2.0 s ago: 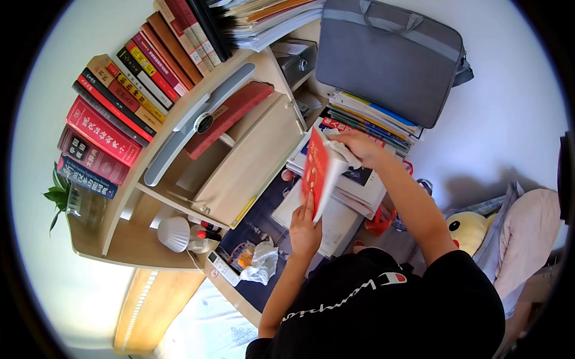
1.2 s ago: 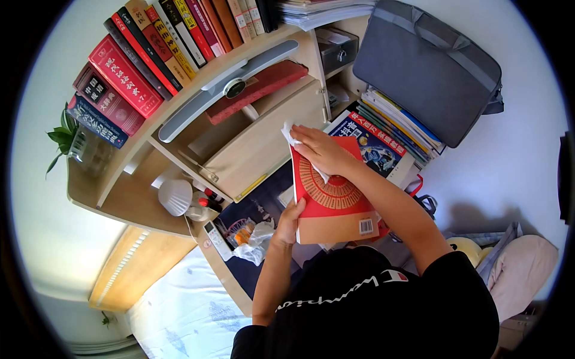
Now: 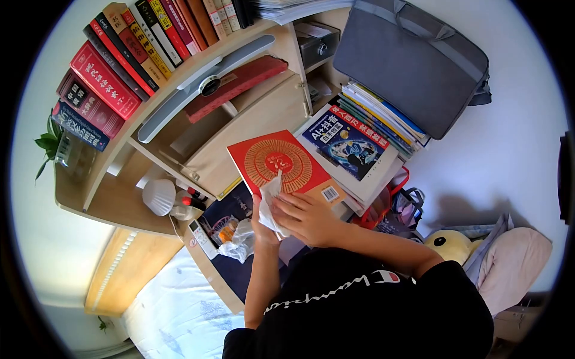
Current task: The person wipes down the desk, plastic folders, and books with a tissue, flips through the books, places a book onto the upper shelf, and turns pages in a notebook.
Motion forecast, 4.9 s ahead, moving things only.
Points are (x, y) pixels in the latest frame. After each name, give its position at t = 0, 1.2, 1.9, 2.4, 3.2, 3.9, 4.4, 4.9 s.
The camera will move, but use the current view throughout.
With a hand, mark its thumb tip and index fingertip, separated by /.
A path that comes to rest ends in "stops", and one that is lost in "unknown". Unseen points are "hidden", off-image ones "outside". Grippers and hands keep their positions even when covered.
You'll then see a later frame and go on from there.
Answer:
red paperback book: (286, 175) (306, 186) (257, 255) stops
blue paperback book: (346, 144) (347, 134) (350, 129) (343, 132) (306, 158) (294, 171) (241, 180) (250, 200)
small white tissue: (271, 205) (353, 146) (359, 151) (343, 130) (324, 137) (328, 153) (262, 176) (272, 170)
left hand: (252, 193)/(271, 181) (319, 221)/(313, 205) (348, 148)/(342, 147) (350, 155)/(327, 141) (313, 187)/(294, 164) (290, 208)/(272, 184) (252, 184)/(260, 173) (223, 201)/(242, 182)
right hand: (292, 225)/(278, 208) (348, 168)/(352, 149) (363, 153)/(357, 146) (352, 145)/(346, 137) (323, 157)/(329, 133) (332, 138)/(330, 137) (283, 201)/(272, 183) (284, 169)/(274, 154)

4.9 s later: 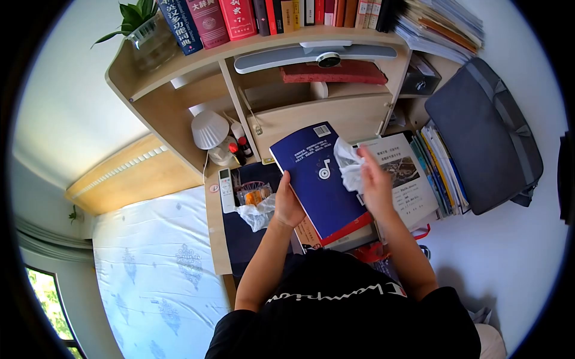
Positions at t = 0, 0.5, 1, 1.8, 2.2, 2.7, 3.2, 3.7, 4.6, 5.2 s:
blue paperback book: (319, 180) (323, 176) (322, 172) (306, 172) (320, 177) (323, 177) (313, 174) (322, 177) (308, 194) (288, 194)
small white tissue: (349, 164) (289, 166) (281, 157) (343, 156) (326, 136) (299, 124) (356, 157) hidden hidden (218, 223)
left hand: (287, 167)/(313, 160) (288, 163)/(310, 156) (303, 181)/(308, 164) (292, 182)/(297, 166) (305, 184)/(311, 166) (305, 186)/(311, 169) (294, 184)/(299, 166) (298, 182)/(306, 167) (300, 192)/(300, 187) (213, 241)/(210, 238)
right hand: (360, 170)/(359, 151) (307, 182)/(298, 171) (305, 178)/(291, 162) (342, 185)/(341, 164) (333, 165)/(328, 147) (308, 159)/(298, 143) (366, 169)/(360, 155) (361, 161)/(344, 161) (331, 183)/(318, 184) (307, 185)/(298, 187)

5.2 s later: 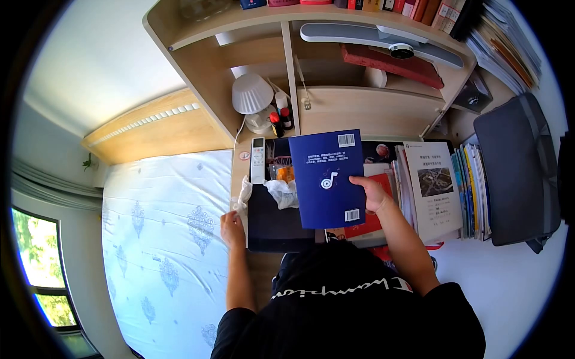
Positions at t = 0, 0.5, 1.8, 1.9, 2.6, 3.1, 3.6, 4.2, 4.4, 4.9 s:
blue paperback book: (328, 180) (333, 177) (362, 169) (360, 165) (431, 184) (442, 197) (437, 205) (431, 202) stops
small white tissue: (243, 193) (234, 210) (236, 216) stops
left hand: (235, 212)/(232, 208) (221, 219)/(219, 218) (339, 169)/(349, 165) (345, 167)/(354, 162) (417, 171)/(423, 175) (432, 172)/(435, 176) (424, 188)/(426, 189) (412, 184)/(416, 184) (406, 182)/(410, 182) (413, 187)/(419, 189)
right hand: (350, 175)/(339, 174) (354, 173)/(342, 173) (384, 165)/(374, 161) (381, 167)/(387, 158) (445, 195)/(435, 188) (456, 215)/(453, 205) (460, 217)/(451, 210) (449, 219)/(460, 205) (449, 221)/(467, 207) (450, 220)/(458, 205)

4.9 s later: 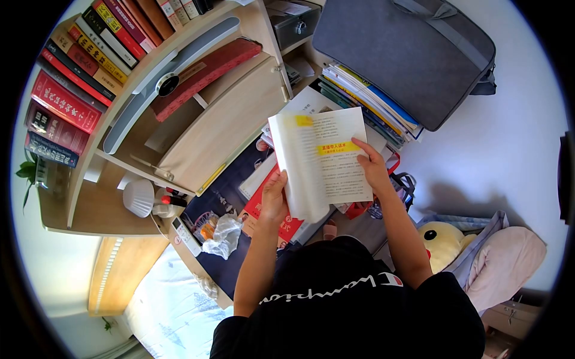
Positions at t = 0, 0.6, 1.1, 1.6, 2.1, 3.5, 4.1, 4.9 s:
blue paperback book: (321, 163) (321, 163) (320, 162) (318, 161) (310, 163) (304, 167) stops
left hand: (284, 169)/(293, 164) (284, 171)/(293, 165) (283, 173)/(290, 170) (281, 173)/(287, 169) (265, 171)/(267, 163) (266, 175)/(268, 177) (262, 175)/(265, 178) (264, 177)/(252, 162)
right hand: (359, 155)/(356, 134) (365, 142)/(352, 142) (367, 139)/(352, 139) (368, 139)/(352, 138) (350, 150)/(363, 131) (301, 190)/(299, 167) (354, 167)/(362, 155) (303, 198)/(298, 178)

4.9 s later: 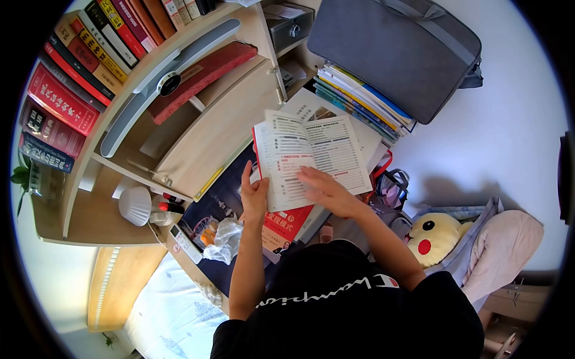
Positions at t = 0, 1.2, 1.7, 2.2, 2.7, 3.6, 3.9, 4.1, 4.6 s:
red paperback book: (284, 223) (284, 223) (284, 223) (284, 223) (218, 238) (255, 223) (114, 278) hidden hidden
blue paperback book: (311, 161) (279, 193) (248, 286) (251, 274) (240, 260) (234, 262) stops
large crumpled white tissue: (225, 242) (225, 242) (216, 248) (211, 237) (209, 221) stops
clear packet with orange snack: (208, 234) (208, 234) (208, 234) (196, 221) (199, 209) stops
left hand: (266, 176)/(253, 162) (266, 231)/(262, 220) (255, 312)/(252, 308) (249, 302)/(247, 295) (237, 288)/(231, 287) (257, 215)/(254, 212) (206, 226)/(194, 217) (168, 220)/(160, 214) (89, 219)/(83, 208)
right hand: (309, 193)/(302, 174) (304, 156)/(298, 157) (228, 235)/(216, 228) (206, 221)/(192, 215) (236, 185)/(232, 179) (279, 196)/(278, 187) (251, 150)/(252, 123) (205, 139)/(208, 99) (70, 88)/(79, 62)

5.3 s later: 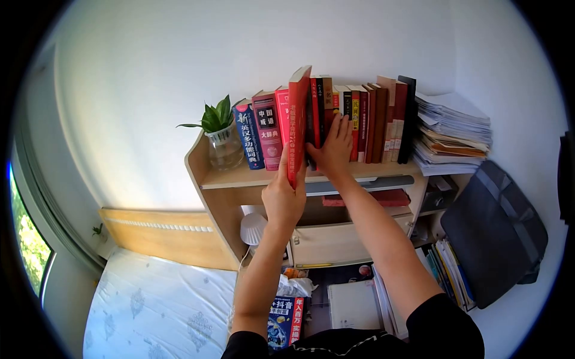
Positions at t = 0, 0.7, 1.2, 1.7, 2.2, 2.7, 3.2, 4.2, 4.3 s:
red paperback book: (298, 127) (308, 122) (308, 127) (308, 125) (318, 125) (302, 100) (286, 104) (293, 114) (301, 112)
left hand: (301, 167)/(283, 142) (322, 180)/(308, 147) (297, 107)/(294, 82) (298, 108)/(291, 82) (298, 106)/(290, 84) (293, 113)/(294, 90) (291, 108)/(289, 85) (303, 152)/(296, 136) (307, 154)/(299, 138)
right hand: (310, 142)/(341, 112) (301, 143)/(306, 129) (309, 146)/(312, 132) (310, 147)/(317, 128) (314, 153)/(322, 136) (301, 138)/(309, 115) (290, 146)/(299, 118) (293, 101)/(318, 71) (291, 85)/(309, 55)

